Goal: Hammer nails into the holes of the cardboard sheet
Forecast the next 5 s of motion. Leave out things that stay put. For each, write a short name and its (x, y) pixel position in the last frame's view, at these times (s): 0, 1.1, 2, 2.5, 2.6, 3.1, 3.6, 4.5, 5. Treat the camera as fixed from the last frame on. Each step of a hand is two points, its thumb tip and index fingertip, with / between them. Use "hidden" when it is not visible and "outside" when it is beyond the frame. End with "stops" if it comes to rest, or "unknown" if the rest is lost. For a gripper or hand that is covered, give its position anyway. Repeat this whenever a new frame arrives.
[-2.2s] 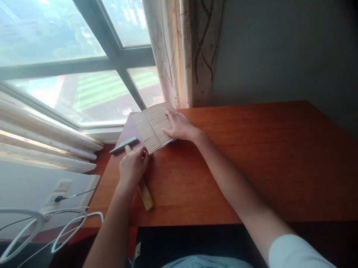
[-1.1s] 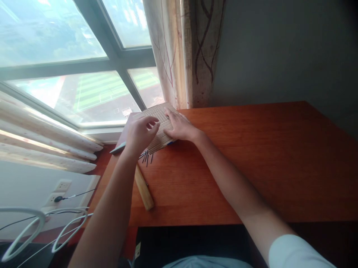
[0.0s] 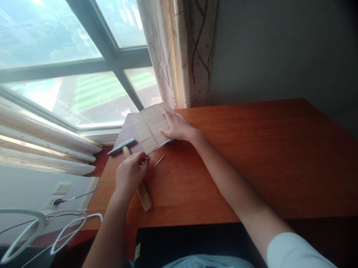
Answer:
wooden-handled hammer: (134, 169) (134, 169) (128, 169) (127, 169) (126, 169) (126, 172) (136, 168) stops
metal nail: (159, 161) (142, 165) (144, 175) (145, 181) (149, 175) (146, 165) (146, 165) (151, 171) (148, 160)
left hand: (149, 159)/(147, 160) (145, 164)/(144, 166) (134, 184)/(142, 180) (138, 180)/(142, 182) (142, 176)/(145, 177) (131, 167)/(124, 167) (140, 166)/(133, 167) (151, 170)/(150, 169) (148, 162)/(147, 162)
right hand: (161, 131)/(161, 110) (161, 131)/(161, 112) (161, 131)/(162, 112) (161, 131)/(160, 112) (161, 131)/(161, 112) (160, 131)/(160, 112) (161, 131)/(161, 112) (160, 131)/(155, 119) (169, 130)/(163, 118)

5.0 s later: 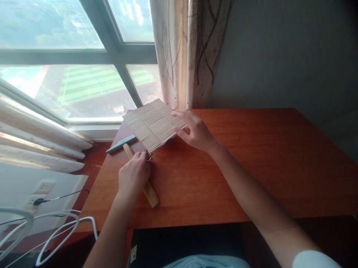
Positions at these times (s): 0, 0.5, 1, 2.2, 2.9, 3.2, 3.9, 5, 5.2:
left hand: (149, 161)/(147, 161) (178, 161)/(176, 164) (209, 151)/(211, 157) (208, 154)/(208, 159) stops
right hand: (175, 129)/(170, 117) (204, 145)/(200, 147) (204, 145)/(197, 146) (202, 146)/(196, 150) stops

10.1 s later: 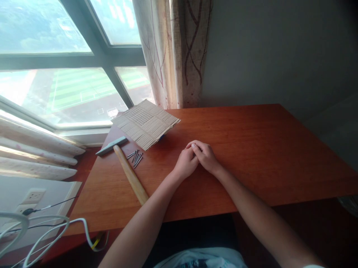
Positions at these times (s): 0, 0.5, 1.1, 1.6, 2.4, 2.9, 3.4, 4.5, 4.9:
wooden-handled hammer: (126, 167) (126, 167) (126, 167) (128, 167) (113, 156) (218, 138) (234, 150) (229, 144) (229, 144)
perforated cardboard sheet: (146, 123) (146, 123) (146, 123) (146, 123) (146, 123) (146, 123) (146, 123) (164, 131) (185, 144)
left hand: (199, 154)/(200, 157) (199, 154)/(201, 157) (198, 163)/(198, 165) (145, 172)/(128, 168) (156, 174)/(141, 165) (217, 170)/(211, 154) (156, 131)/(154, 124) (158, 135)/(156, 124) (167, 140)/(168, 133)
right hand: (192, 145)/(187, 150) (193, 145)/(187, 150) (195, 143)/(191, 142) (195, 144)/(190, 143) (196, 141)/(192, 138) (213, 130)/(213, 128) (223, 130)/(223, 130) (200, 125)/(196, 118) (177, 136)/(173, 127)

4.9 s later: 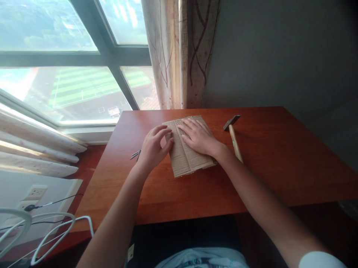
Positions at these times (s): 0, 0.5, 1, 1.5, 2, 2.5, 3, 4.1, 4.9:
perforated cardboard sheet: (189, 144) (196, 152) (199, 150) stops
bunch of metal nails: (135, 155) (140, 156) (144, 156) (154, 153) (159, 149) (156, 151) (156, 151) (155, 153) (154, 154)
left hand: (172, 140)/(173, 133) (144, 152)/(139, 145) (144, 161)/(143, 155) (152, 156)/(155, 152) (162, 148)/(159, 148) (159, 148)/(156, 146) (158, 149)/(156, 146) (153, 161)/(153, 153) (155, 162)/(155, 153)
right hand: (182, 136)/(178, 127) (188, 142)/(185, 130) (245, 124)/(239, 128) (242, 127)/(236, 130) (240, 128)/(237, 130) (227, 133)/(229, 139) stops

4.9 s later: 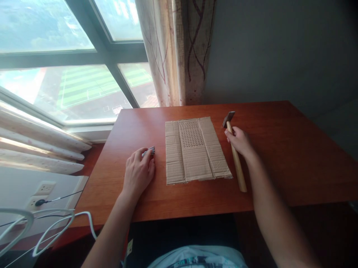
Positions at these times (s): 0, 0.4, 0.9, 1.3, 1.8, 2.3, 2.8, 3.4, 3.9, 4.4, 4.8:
wooden-handled hammer: (234, 150) (234, 150) (234, 150) (229, 149) (230, 151) (230, 150) (230, 150) (237, 146) (239, 136) (239, 137) (238, 139)
metal nail: hidden hidden hidden (159, 153) (199, 137) (199, 139) (202, 141) stops
left hand: (152, 160)/(152, 151) (147, 158)/(148, 158) (145, 162)/(144, 165) (159, 155)/(157, 153) (199, 141)/(198, 140) (200, 143)/(199, 142) (200, 144)/(201, 143) stops
right hand: (226, 132)/(227, 135) (226, 132)/(227, 134) (225, 131)/(228, 136) (222, 129)/(224, 136) (218, 132)/(220, 136) (218, 132)/(219, 136) (218, 132)/(220, 136) (224, 136)/(229, 142) (233, 134)/(244, 144) (230, 140)/(245, 149) (229, 141)/(244, 150)

